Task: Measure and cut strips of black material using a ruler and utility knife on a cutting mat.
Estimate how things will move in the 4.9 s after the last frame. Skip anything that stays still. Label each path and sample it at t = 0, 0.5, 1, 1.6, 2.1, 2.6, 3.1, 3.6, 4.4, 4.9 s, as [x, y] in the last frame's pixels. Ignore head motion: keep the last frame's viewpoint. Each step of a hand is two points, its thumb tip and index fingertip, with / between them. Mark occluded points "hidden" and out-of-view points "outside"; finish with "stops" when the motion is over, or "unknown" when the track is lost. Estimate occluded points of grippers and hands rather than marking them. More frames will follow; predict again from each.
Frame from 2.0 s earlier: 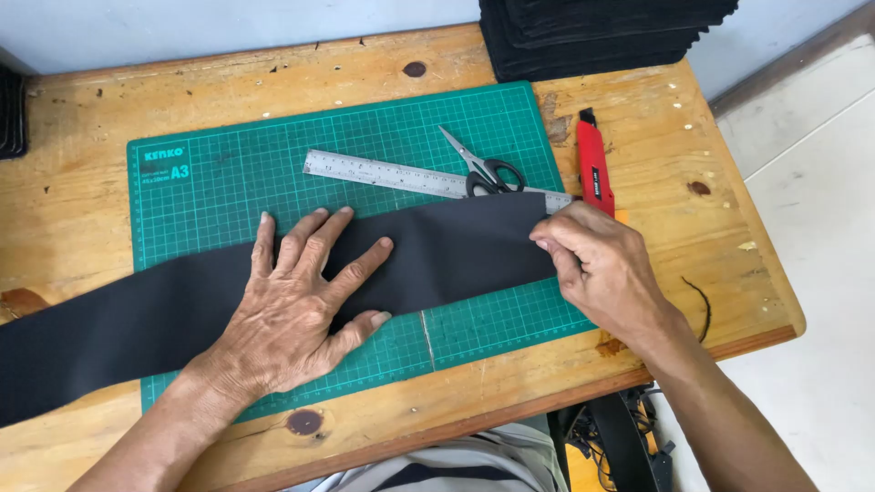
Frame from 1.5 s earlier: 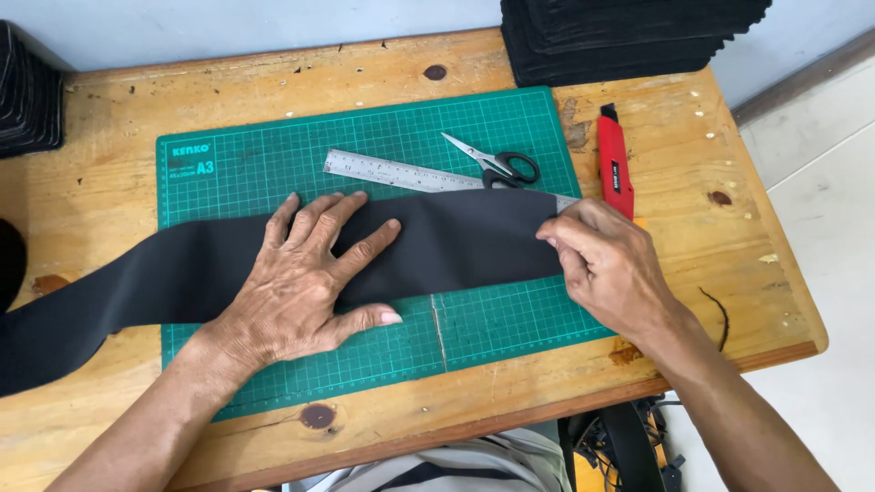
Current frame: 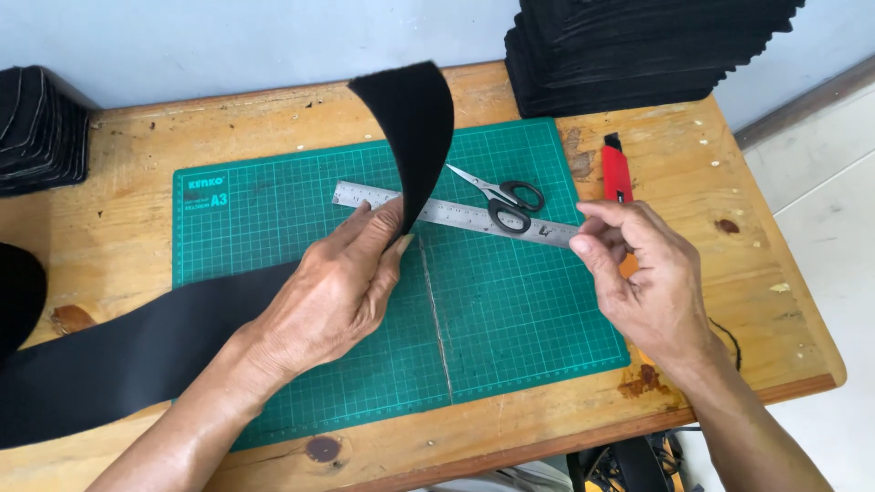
long black material strip: [239, 312] [298, 314] [304, 297] [315, 295] [327, 298] [334, 301] [340, 297] [347, 295] [353, 296] [356, 293]
left hand: [402, 251]/[417, 190] [464, 352]/[514, 306] [511, 324]/[503, 219] [517, 322]/[517, 266] [532, 315]/[539, 254] [535, 316]/[539, 255] [531, 320]/[545, 254] [542, 321]/[553, 256] stops
right hand: [579, 238]/[580, 209] [563, 272]/[569, 233] [544, 245]/[552, 236] [554, 267]/[553, 251] [561, 289]/[544, 255] [574, 299]/[545, 258] [577, 307]/[556, 236] [574, 303]/[557, 231] [573, 303]/[561, 260] [575, 301]/[564, 243]

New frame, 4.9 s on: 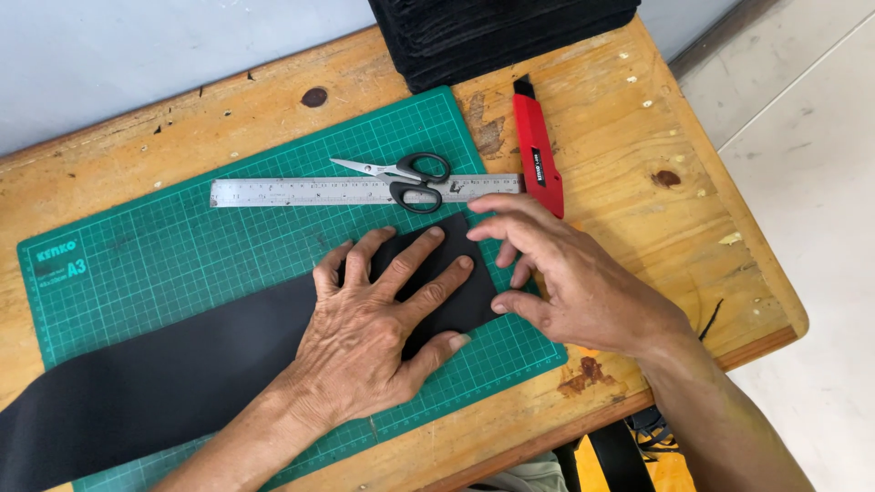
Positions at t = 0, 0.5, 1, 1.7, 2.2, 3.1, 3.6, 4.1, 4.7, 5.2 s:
long black material strip: [219, 365] [217, 371] [217, 380] [220, 386] [203, 382] [191, 385] [165, 390] [147, 389] [122, 395] [86, 415]
left hand: [460, 341]/[467, 264] [459, 343]/[463, 264] [461, 345]/[465, 268] [460, 345]/[467, 270] [455, 347]/[462, 268] [442, 348]/[448, 260] [365, 358]/[379, 288] [322, 369]/[340, 306] [254, 389]/[274, 326] [255, 390]/[273, 324]
right hand: [493, 306]/[468, 246] [523, 278]/[504, 249] [680, 365]/[672, 345] [520, 298]/[509, 270] [485, 299]/[453, 247] [485, 306]/[450, 244] [478, 323]/[452, 247] [483, 313]/[463, 246] [484, 316]/[469, 238] [476, 320]/[455, 255]

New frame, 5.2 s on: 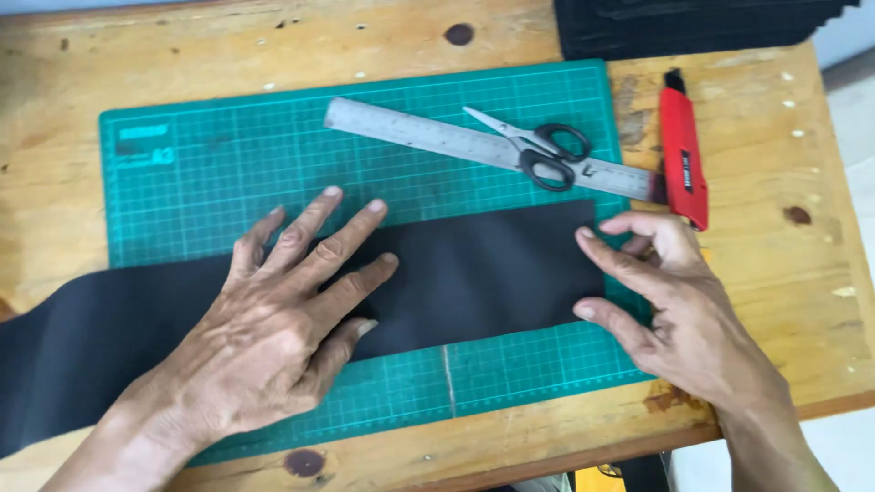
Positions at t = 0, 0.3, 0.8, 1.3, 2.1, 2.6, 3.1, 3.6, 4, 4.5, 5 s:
long black material strip: [198, 307] [271, 307] [331, 292] [339, 290] [337, 293] [335, 292] [331, 298] [303, 305] stops
left hand: [363, 324]/[394, 262] [540, 322]/[568, 261] [542, 319]/[596, 269] [551, 318]/[598, 269] [553, 320]/[598, 268] [559, 320]/[600, 266] [560, 321]/[601, 266] [552, 320]/[588, 257] [559, 320]/[599, 271] stops
right hand: [583, 308]/[580, 236] [583, 306]/[585, 234] [608, 282]/[588, 238] [600, 295]/[592, 239] [600, 296]/[589, 241] [602, 293]/[594, 235] [588, 304]/[586, 234] [581, 312]/[578, 238] [597, 301]/[579, 235] [595, 304]/[585, 234] [588, 307]/[576, 246]

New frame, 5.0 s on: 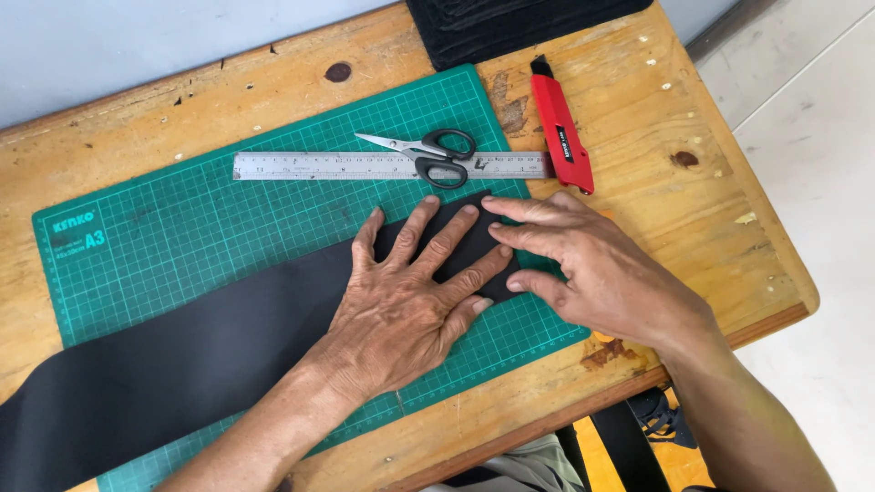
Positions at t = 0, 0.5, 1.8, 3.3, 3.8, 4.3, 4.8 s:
long black material strip: [232, 344] [229, 348] [134, 375] [124, 382] [111, 379] [90, 392] [93, 395]
left hand: [484, 304]/[508, 249] [481, 303]/[503, 244] [263, 381]/[291, 312] [247, 381]/[229, 317] stops
right hand: [508, 286]/[485, 232] [513, 286]/[482, 230] [521, 282]/[487, 229] [527, 281]/[492, 228] [528, 277]/[482, 229] [311, 384]/[265, 320] [373, 339]/[341, 280]

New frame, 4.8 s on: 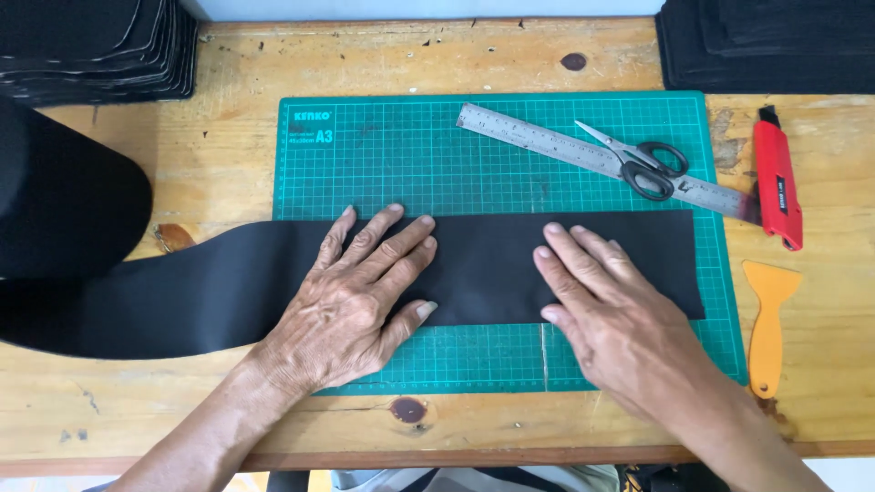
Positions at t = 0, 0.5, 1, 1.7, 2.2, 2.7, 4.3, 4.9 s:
long black material strip: [308, 269] [318, 267] [340, 269] [342, 272] [343, 268] [303, 266] stops
steel ruler: [604, 161] [604, 161] [604, 161] [604, 161] [604, 161] [608, 143] [641, 131] [466, 265]
black-handled scissors: [633, 157] [633, 157] [633, 157] [633, 157] [633, 157] [629, 128] hidden [651, 127]
right hand: [545, 312]/[539, 248] [421, 446]/[432, 476] [388, 405]/[402, 432] [374, 360]/[395, 380] [431, 385]/[456, 392] [649, 167]/[636, 158] [620, 118]/[625, 125] [454, 255]/[485, 216]

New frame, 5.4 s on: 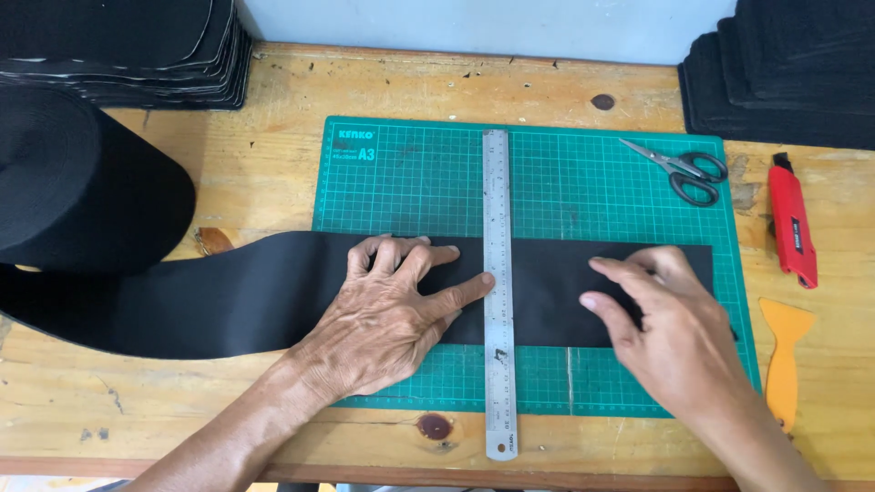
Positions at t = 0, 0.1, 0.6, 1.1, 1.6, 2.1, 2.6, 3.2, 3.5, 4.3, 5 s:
steel ruler: [499, 287] [498, 285] [460, 283] [449, 284] stops
left hand: [454, 312]/[489, 283] [459, 315]/[487, 284] [460, 318]/[446, 281] [452, 324]/[460, 248] [458, 291]/[458, 262] [452, 306]/[456, 251] [454, 313]/[452, 247] [454, 315]/[455, 245] [453, 315]/[453, 246] [452, 318]/[452, 249] [453, 348]/[451, 249]
right hand: [588, 298]/[594, 259] [617, 300]/[625, 262] [619, 307]/[634, 267] [617, 305]/[635, 267] [617, 310]/[635, 268] [617, 308]/[635, 269] [617, 308]/[635, 270] [618, 308]/[636, 268] stops

